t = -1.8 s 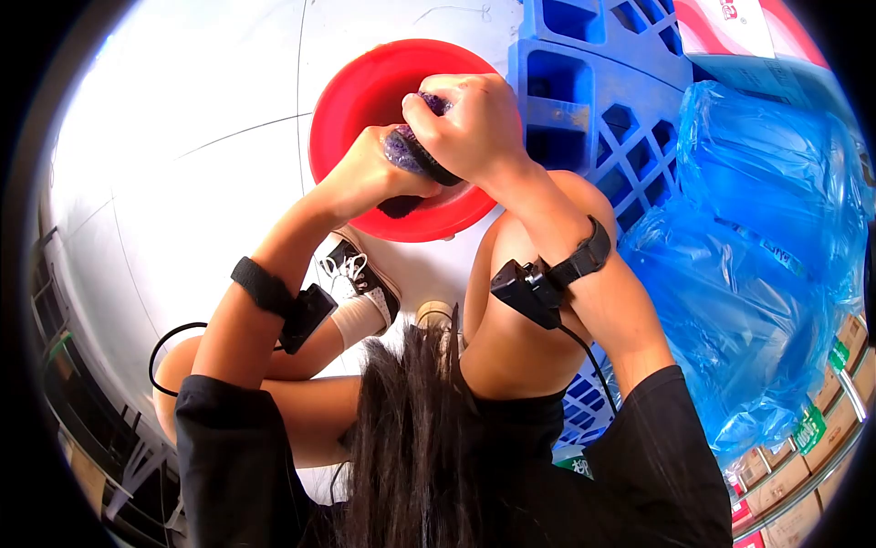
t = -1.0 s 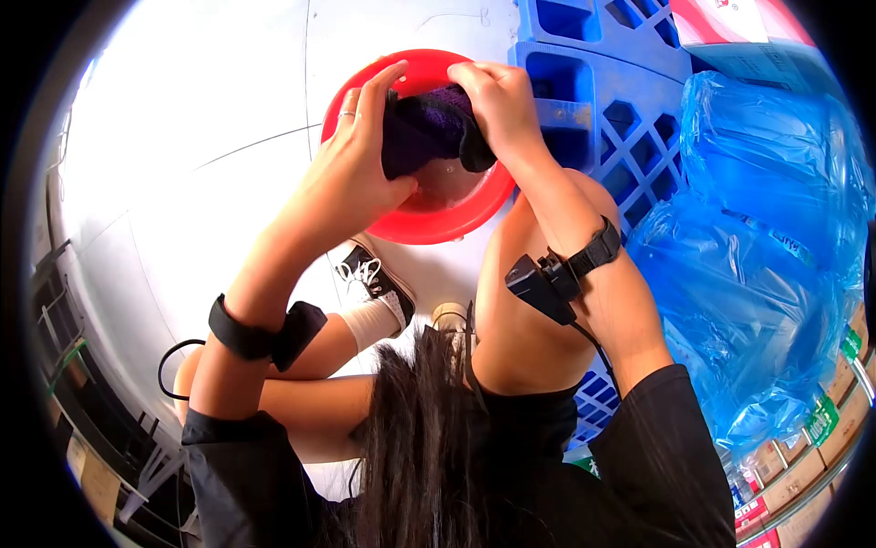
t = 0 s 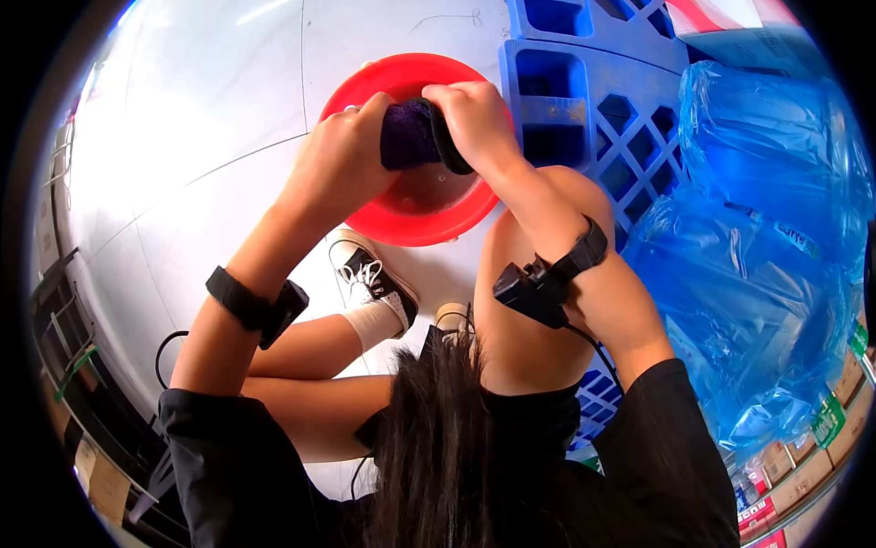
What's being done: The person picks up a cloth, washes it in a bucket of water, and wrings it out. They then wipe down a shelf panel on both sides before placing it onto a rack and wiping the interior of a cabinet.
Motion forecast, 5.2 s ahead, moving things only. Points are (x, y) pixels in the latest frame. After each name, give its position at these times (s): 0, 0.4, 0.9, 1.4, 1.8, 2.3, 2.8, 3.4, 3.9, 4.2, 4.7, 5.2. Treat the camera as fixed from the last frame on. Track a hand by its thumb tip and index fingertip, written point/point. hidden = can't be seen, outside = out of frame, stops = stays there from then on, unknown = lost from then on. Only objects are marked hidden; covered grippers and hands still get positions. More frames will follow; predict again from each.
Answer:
purple and gray cloth: (413, 134) (404, 156) (398, 138) (406, 147) (411, 151) (415, 140) (418, 137) (426, 141) (403, 146) (428, 104) (433, 75) (484, 151)
left hand: (386, 146)/(391, 113) (408, 207)/(424, 178) (403, 168)/(399, 150) (405, 199)/(425, 176) (397, 222)/(402, 205) (394, 209)/(430, 190) (439, 192)/(450, 172) (448, 201)/(428, 190) (385, 196)/(392, 150) (346, 109)/(358, 105) (287, 54)/(333, 38) (165, 98)/(275, 25)
right hand: (431, 87)/(435, 114) (410, 91)/(418, 104) (383, 103)/(416, 97) (417, 83)/(422, 96) (407, 83)/(425, 102) (405, 64)/(420, 91) (420, 54)/(409, 71) (411, 54)/(398, 73) (420, 69)/(422, 93) (470, 20)/(465, 46) outside/(505, 12) (677, 6)/(667, 72)

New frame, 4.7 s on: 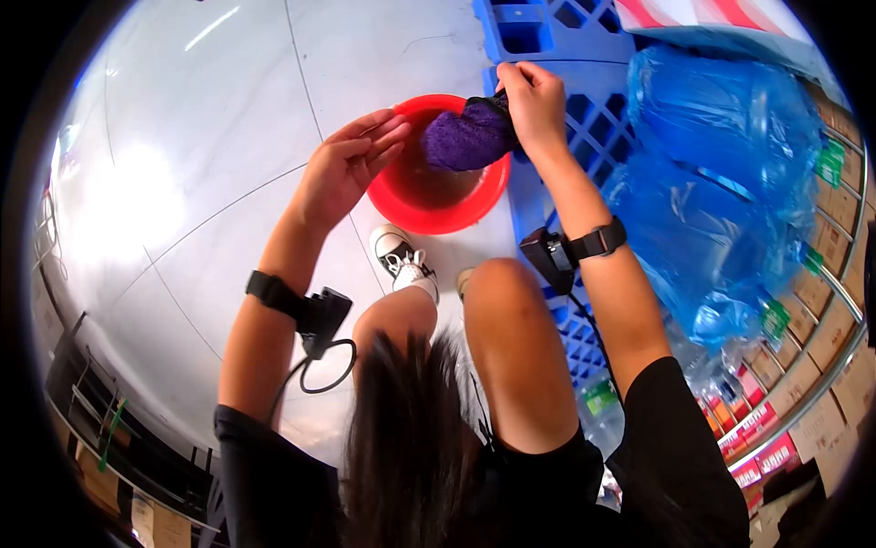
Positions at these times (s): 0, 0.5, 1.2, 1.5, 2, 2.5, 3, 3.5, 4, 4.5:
purple and gray cloth: (469, 136) (533, 214) (499, 366) (481, 362) (478, 349) (445, 374) (403, 464) (369, 483) outside outside
left hand: (365, 124)/(389, 105) (318, 175)/(391, 126) (272, 187)/(391, 114) (282, 175)/(392, 121) (324, 217)/(369, 172) (335, 231)/(352, 205) (171, 252)/(245, 114) (170, 288)/(159, 226) (228, 327)/(224, 310) (166, 424)/(161, 431)
right hand: (506, 66)/(507, 85) (606, 137)/(598, 165) (422, 260)/(434, 237) (400, 252)/(414, 236) (427, 214)/(434, 212) (392, 233)/(393, 229) (311, 346)/(308, 337) (266, 304)/(239, 213) (218, 283)/(197, 306) (155, 411)/(255, 443)

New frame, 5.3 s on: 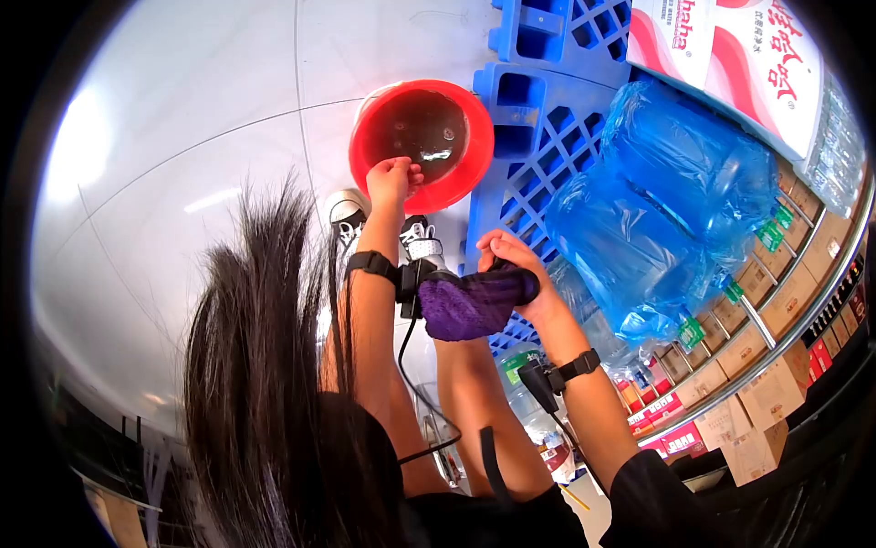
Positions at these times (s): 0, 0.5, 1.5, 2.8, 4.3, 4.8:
purple and gray cloth: (474, 301) (472, 296) (470, 302) outside outside outside
left hand: (399, 157)/(407, 154) (399, 158)/(399, 152) (448, 202)/(404, 160) outside outside outside
right hand: (493, 236)/(481, 242) (492, 236)/(482, 239) (490, 247)/(478, 248) outside outside outside

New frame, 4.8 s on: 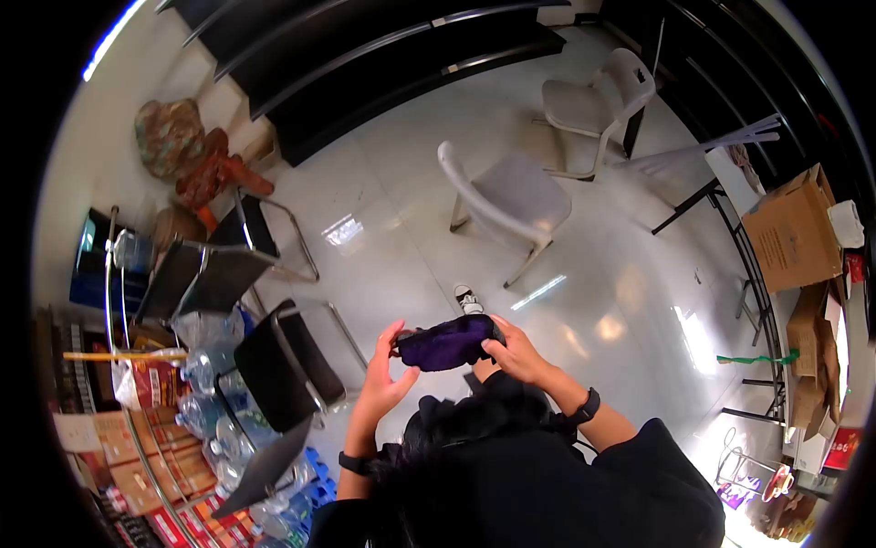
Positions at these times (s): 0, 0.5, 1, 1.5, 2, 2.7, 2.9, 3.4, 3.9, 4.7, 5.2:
purple and gray cloth: (446, 344) (396, 151) (408, 77) (463, 36) outside (601, 3) (627, 9) (653, 28) (652, 23) (655, 44) (665, 26)
long black shelf panel: (647, 96) (647, 96) (647, 96) (647, 96) (647, 96) (647, 96) (647, 96) (647, 96) (647, 96) (616, 67) (642, 73)
left hand: (412, 370)/(401, 328) (379, 162)/(374, 147) (390, 62)/(395, 55) (442, 21)/(445, 14) outside outside outside (662, 25)/(669, 27) (673, 35)/(676, 32) (648, 40)/(656, 45) (654, 14)/(660, 11)
right hand: (484, 343)/(479, 332) (431, 154)/(424, 162) (427, 96)/(422, 104) (486, 52)/(484, 66) (548, 8)/(537, 3) (608, 14)/(609, 13) (633, 20)/(633, 17) (637, 25)/(642, 31) (622, 7)/(621, 10) (638, 33)/(641, 43) (645, 25)/(644, 38)

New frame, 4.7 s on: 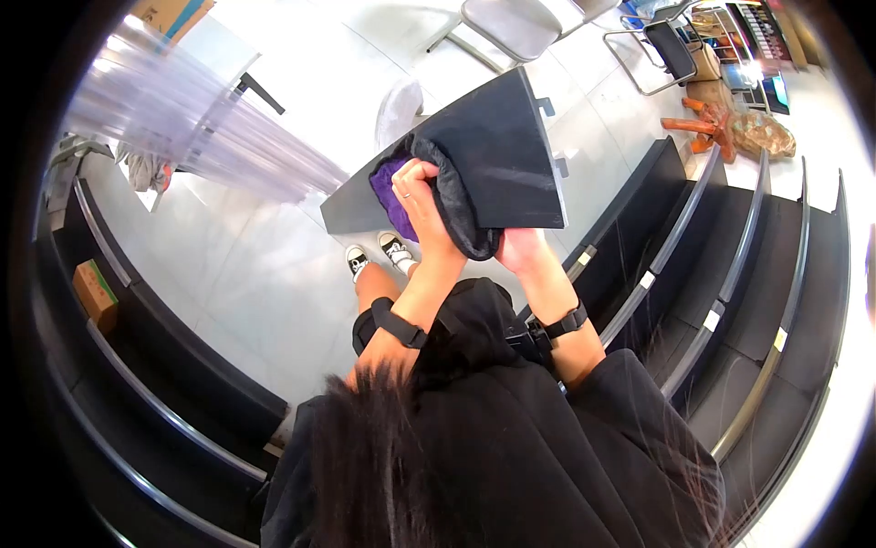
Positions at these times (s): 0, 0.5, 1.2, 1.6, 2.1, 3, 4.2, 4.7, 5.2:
purple and gray cloth: (427, 196) (478, 147) (471, 166) (509, 163) (450, 158) (405, 193) (411, 205) (438, 177) (408, 208)
long black shelf panel: (472, 164) (398, 193) (397, 206) (401, 212) (478, 166) (463, 191) (468, 227) (373, 191) (461, 221)
left hand: (463, 180)/(437, 168) (568, 143)/(588, 105) (547, 164)/(578, 113) (531, 135)/(536, 85) (442, 99)/(409, 85) (434, 164)/(412, 139) (437, 192)/(421, 163) (522, 192)/(534, 144) (433, 188)/(417, 162)
right hand: (505, 177)/(477, 164) (528, 161)/(500, 134) (511, 204)/(479, 174) (520, 205)/(495, 167) (532, 196)/(511, 163) (529, 213)/(501, 184) (520, 276)/(498, 228) (519, 251)/(504, 209) (519, 263)/(506, 219)

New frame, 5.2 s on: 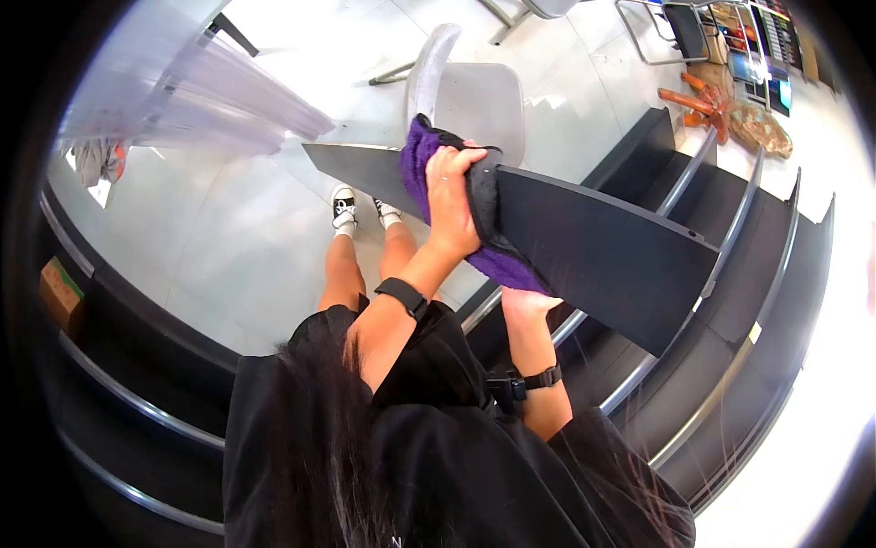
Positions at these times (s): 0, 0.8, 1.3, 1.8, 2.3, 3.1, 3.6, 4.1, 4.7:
purple and gray cloth: (465, 205) (431, 192) (425, 195) (449, 220) (451, 246) (567, 363) (687, 396) (788, 375) (840, 298)
long black shelf panel: (527, 226) (522, 217) (521, 219) (538, 240) (543, 249) (616, 379) (710, 385) (814, 344) (855, 260)
left hand: (498, 183)/(482, 149) (454, 164)/(434, 132) (448, 166)/(429, 134) (485, 198)/(465, 161) (475, 212)/(447, 186) (579, 340)/(582, 330) (697, 381)/(713, 375) (797, 365)/(818, 370) unknown
right hand: (578, 273)/(560, 217) (530, 245)/(509, 199) (515, 232)/(494, 194) (507, 234)/(489, 196) (529, 254)/(509, 219) (619, 381)/(612, 346) (684, 385)/(691, 360) (789, 314)/(798, 290) (809, 209)/(818, 201)

